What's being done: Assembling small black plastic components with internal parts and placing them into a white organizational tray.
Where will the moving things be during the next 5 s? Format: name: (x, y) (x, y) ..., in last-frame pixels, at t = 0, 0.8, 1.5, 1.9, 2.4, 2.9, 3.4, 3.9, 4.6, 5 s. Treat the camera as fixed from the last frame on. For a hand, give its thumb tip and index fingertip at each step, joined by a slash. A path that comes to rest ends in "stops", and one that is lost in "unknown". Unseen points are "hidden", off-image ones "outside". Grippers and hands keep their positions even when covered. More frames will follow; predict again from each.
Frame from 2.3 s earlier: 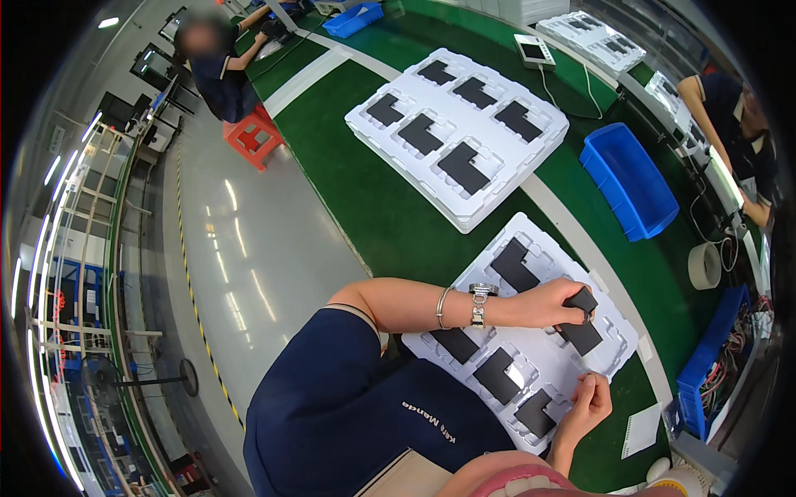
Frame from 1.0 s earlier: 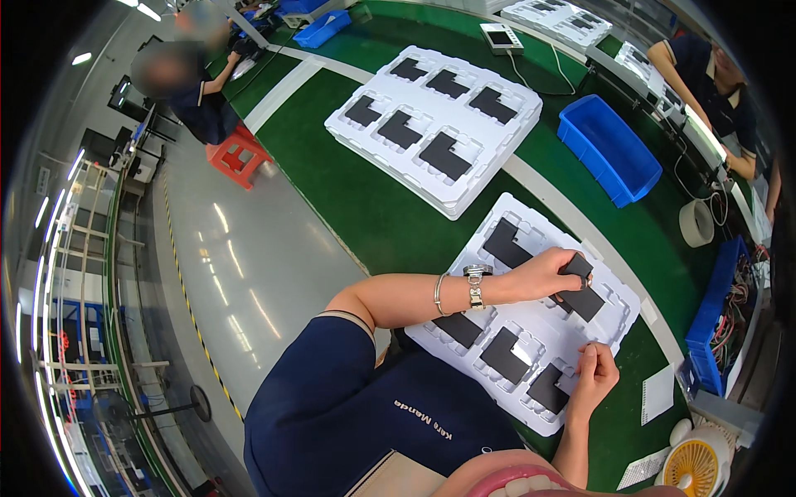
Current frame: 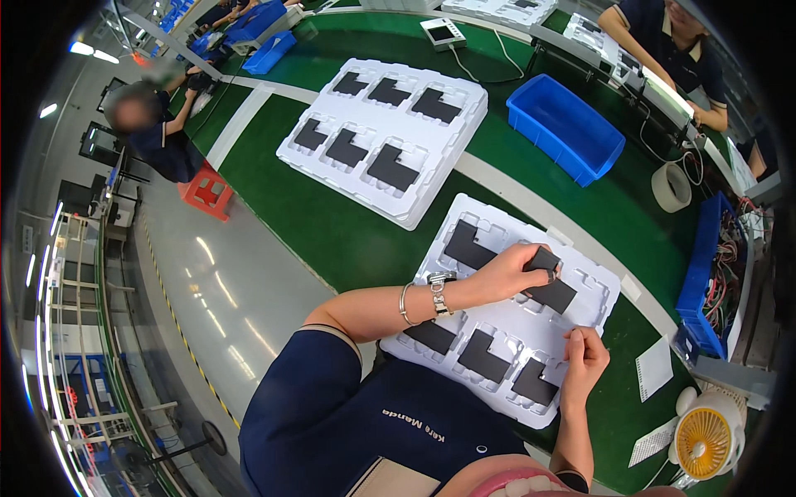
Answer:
black L-shaped component: (547, 283) (553, 279) (549, 277) (547, 279) (544, 286) (544, 293) (542, 298) (536, 310) stops
left hand: (550, 275)/(552, 277) (549, 276)/(552, 274) (547, 273)/(554, 269) (546, 276)/(552, 272) (545, 281)/(550, 277) (546, 289)/(550, 284) (542, 296)/(547, 288) (540, 304)/(542, 301) (537, 317)/(538, 309) (536, 317)/(537, 309)
right hand: (575, 331)/(566, 339) (579, 329)/(570, 339) (574, 329)/(566, 336) (573, 331)/(568, 337) (562, 338)/(560, 343) (563, 332)/(560, 337) (583, 327)/(580, 332) (570, 318)/(571, 320) (549, 322)/(547, 322) (549, 322)/(546, 323)

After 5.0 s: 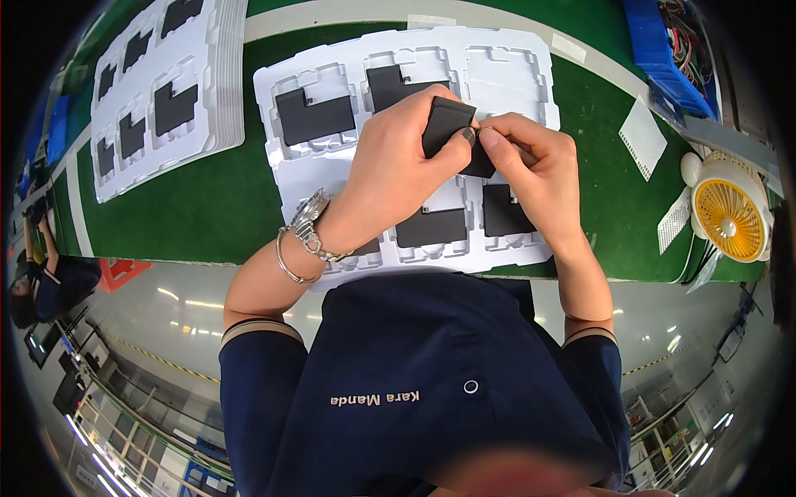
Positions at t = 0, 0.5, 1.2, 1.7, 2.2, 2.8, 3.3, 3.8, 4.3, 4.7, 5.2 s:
black L-shaped component: (455, 137) (458, 136) (459, 138) (460, 138) (460, 139) (460, 139) (492, 98) (501, 89) (557, 37) stops
white six-slot plastic tray: (410, 157) (410, 157) (410, 157) (410, 157) (410, 157) (410, 157) (410, 157) (410, 157) (435, 127) (476, 88) (482, 85)
right hand: (483, 135)/(481, 137) (483, 133)/(480, 137) (484, 135)/(483, 139) (485, 136)/(484, 140) (485, 137)/(484, 141) (484, 138)/(486, 136) (527, 111)/(528, 95) (535, 96)/(536, 78) (544, 98)/(551, 72) (519, 114)/(520, 112) (492, 143)/(488, 149)

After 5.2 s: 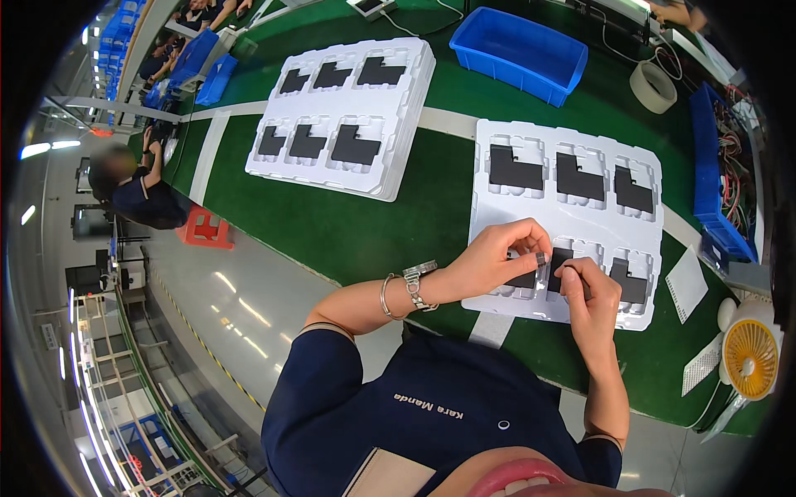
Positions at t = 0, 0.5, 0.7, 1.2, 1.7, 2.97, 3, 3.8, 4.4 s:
left hand: (540, 262)/(545, 253) (538, 256)/(541, 249) (542, 249)/(545, 242) (575, 231)/(579, 223) (590, 238)/(593, 230) (477, 485)/(597, 414) outside/(592, 460) outside outside
right hand: (565, 268)/(562, 272) (564, 267)/(560, 270) (577, 261)/(572, 263) (637, 274)/(630, 275) (673, 275)/(654, 275) (627, 239)/(610, 244) (626, 239)/(609, 245) (603, 241)/(590, 243) (590, 236)/(581, 240)

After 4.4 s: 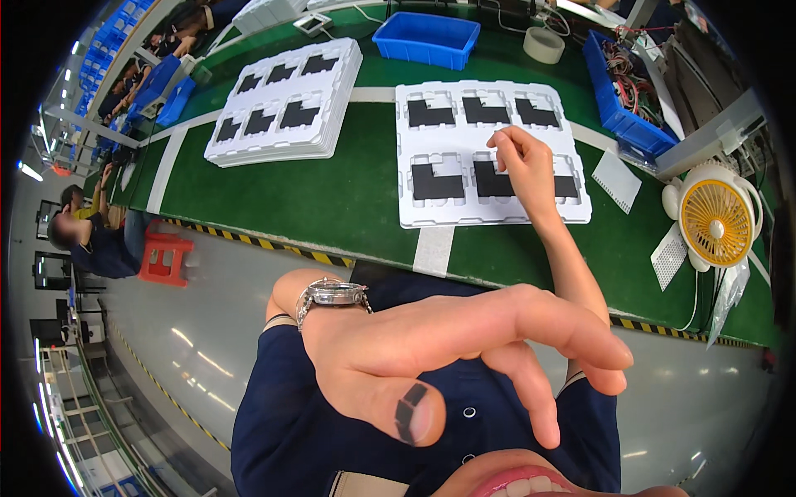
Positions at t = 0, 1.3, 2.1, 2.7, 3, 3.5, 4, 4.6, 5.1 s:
black L-shaped component: (437, 184) (437, 184) (437, 184) (437, 184) (437, 184) (437, 184) (437, 184) (440, 186) (456, 173)
left hand: (308, 416)/(605, 337) (476, 160)/(483, 156) (476, 173)/(486, 167) (461, 166)/(466, 160) (469, 167)/(471, 166) (470, 167)/(472, 167) (473, 171)/(475, 172) (424, 200)/(424, 165) (451, 171)/(455, 170)
right hand: (497, 136)/(493, 147) (537, 150)/(527, 159) (514, 156)/(509, 161) (490, 164)/(486, 171) (480, 173)/(478, 175) (478, 176)/(477, 179) (477, 179)/(479, 177) (495, 160)/(496, 164) (503, 137)/(499, 150)

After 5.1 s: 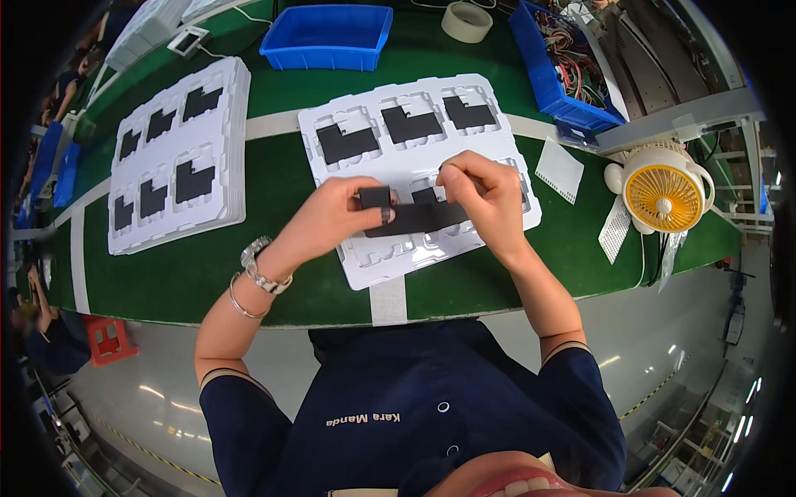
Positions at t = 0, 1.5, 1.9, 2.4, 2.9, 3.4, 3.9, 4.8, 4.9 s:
black L-shaped component: (396, 215) (389, 228) (391, 232) (392, 234) (393, 233) (392, 235) (392, 235) (384, 237) (383, 237)
left hand: (390, 217)/(391, 207) (383, 215)/(389, 213) (383, 221)/(388, 219) (384, 224)/(387, 222) (388, 222)/(388, 217) (382, 228)/(384, 224) (390, 226)/(388, 218) (368, 230)/(370, 221) (365, 227)/(366, 218)
right hand: (448, 171)/(443, 183) (412, 206)/(413, 206) (405, 215)/(407, 216) (404, 219)/(406, 221) unknown

